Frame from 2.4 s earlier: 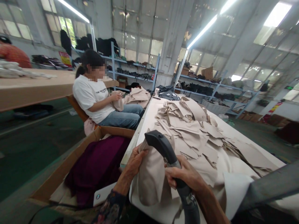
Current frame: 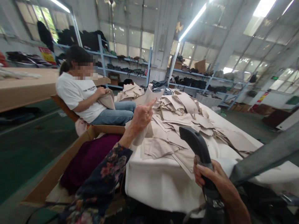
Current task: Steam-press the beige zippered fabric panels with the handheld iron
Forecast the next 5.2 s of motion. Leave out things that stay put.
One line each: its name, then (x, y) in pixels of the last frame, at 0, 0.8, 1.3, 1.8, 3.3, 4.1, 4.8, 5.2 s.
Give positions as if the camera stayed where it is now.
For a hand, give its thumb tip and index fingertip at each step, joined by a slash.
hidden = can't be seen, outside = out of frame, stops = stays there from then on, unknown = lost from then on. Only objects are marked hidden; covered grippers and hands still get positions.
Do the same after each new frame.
black handheld iron with hose: (198, 144) (191, 159) (181, 139) (192, 143) (192, 151) (180, 154) (183, 157) (201, 157)
beige zippered fabric panel: (146, 112) (151, 137) (150, 135) (151, 136) (150, 136) (148, 136) (155, 141) (153, 131)
left hand: (152, 111)/(158, 105) (162, 148)/(163, 148) (159, 143)/(161, 141) (163, 147)/(165, 143) (164, 158)/(167, 156) (163, 160)/(165, 159) (155, 124)/(154, 126) (157, 115)/(160, 111)
right hand: (196, 164)/(195, 167) (190, 174)/(193, 178) (179, 147)/(182, 152) (190, 155)/(193, 159) (189, 164)/(192, 168) (180, 169)/(183, 171) (183, 173)/(186, 174) (198, 175)/(202, 182)

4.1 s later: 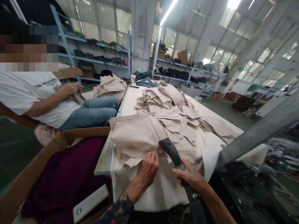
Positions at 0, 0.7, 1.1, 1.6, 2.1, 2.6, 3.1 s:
black handheld iron with hose: (172, 153) (176, 155) (195, 153) (212, 180) (188, 169) (194, 164) (191, 173)
beige zippered fabric panel: (135, 137) (144, 142) (141, 132) (150, 147) (149, 148) (147, 149) (147, 149)
left hand: (155, 161)/(157, 159) (142, 122)/(141, 124) (143, 113)/(146, 107) (165, 161)/(172, 156) (165, 164)/(170, 160) (163, 166)/(168, 162) (163, 166)/(168, 162)
right hand: (174, 169)/(177, 171) (177, 172)/(180, 172) (194, 174)/(197, 181) (217, 219)/(219, 220) (190, 194)/(192, 196) (196, 186)/(200, 191) (195, 200)/(197, 202)

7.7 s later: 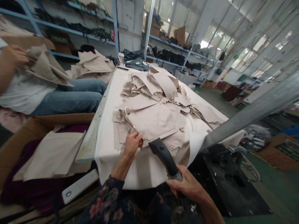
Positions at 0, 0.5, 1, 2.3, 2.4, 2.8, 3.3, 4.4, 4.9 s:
black handheld iron with hose: (164, 157) (176, 143) (171, 143) (145, 125) (148, 127) (138, 131) (141, 132) (167, 129) (185, 135)
beige zippered fabric panel: (154, 121) (153, 123) (147, 124) (148, 117) (148, 116) (147, 117) (151, 118) (149, 125) (148, 117)
left hand: (144, 133)/(141, 138) (145, 135)/(142, 139) (146, 146)/(145, 150) (127, 124)/(129, 121) (127, 126)/(130, 124) (125, 124)/(129, 126) (128, 123)/(127, 122) (134, 124)/(131, 128) (127, 116)/(125, 119)
right hand: (169, 182)/(170, 180) (174, 166)/(178, 167) (169, 165)/(173, 166) (145, 140)/(149, 141) (149, 143)/(152, 144) (140, 145)/(144, 148) (144, 150)/(147, 151) (165, 145)/(168, 148) (184, 155)/(188, 161)

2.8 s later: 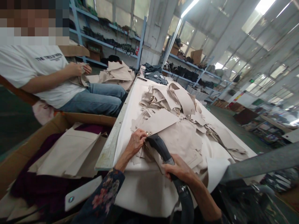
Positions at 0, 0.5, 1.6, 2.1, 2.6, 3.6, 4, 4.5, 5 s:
black handheld iron with hose: (161, 148) (164, 151) (193, 154) (216, 166) outside outside outside (225, 223) (197, 199)
beige zippered fabric panel: (168, 133) (171, 135) (171, 144) (173, 136) (178, 156) outside (298, 133) (171, 140) (170, 140)
left hand: (145, 137)/(148, 139) (148, 136)/(147, 134) (156, 140)/(152, 142) (154, 132)/(151, 134) unknown
right hand: (163, 166)/(166, 170) (167, 172)/(169, 174) (191, 172)/(192, 176) (216, 192)/(219, 200) outside unknown

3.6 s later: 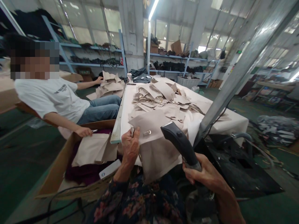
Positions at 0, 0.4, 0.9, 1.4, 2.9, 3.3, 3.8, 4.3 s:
black handheld iron with hose: (180, 141) (188, 139) (184, 142) (172, 140) (149, 129) (141, 125) (152, 123) (149, 124)
beige zippered fabric panel: (156, 142) (149, 79) (154, 116) (154, 116) (155, 115) (153, 115) (152, 113) (155, 113)
left hand: (139, 127)/(139, 135) (143, 97)/(144, 90) (156, 135)/(160, 130) (155, 135)/(159, 130) (132, 121)/(132, 124) (132, 121)/(133, 124) (136, 122)/(136, 121) (137, 122)/(139, 122)
right hand: (183, 169)/(185, 168) (187, 157)/(190, 159) (185, 157)/(187, 159) (174, 152)/(176, 153) (153, 141)/(154, 140) (142, 134)/(145, 134) (153, 134)/(155, 134) (150, 134)/(152, 134)

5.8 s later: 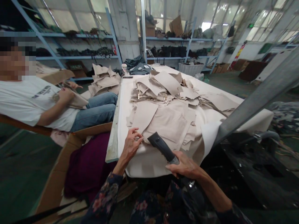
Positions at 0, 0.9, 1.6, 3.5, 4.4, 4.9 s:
black handheld iron with hose: (164, 147) (162, 146) (152, 139) (206, 174) (201, 146) (196, 150)
beige zippered fabric panel: (163, 122) (163, 121) (160, 121) hidden (150, 126) (119, 139)
left hand: (143, 138)/(143, 139) (147, 126)/(144, 129) (142, 129)/(141, 132) unknown
right hand: (167, 167)/(168, 164) (168, 165)/(168, 163) (155, 154)/(157, 152) (210, 206)/(212, 203) (200, 163)/(204, 167) (196, 169)/(201, 172)

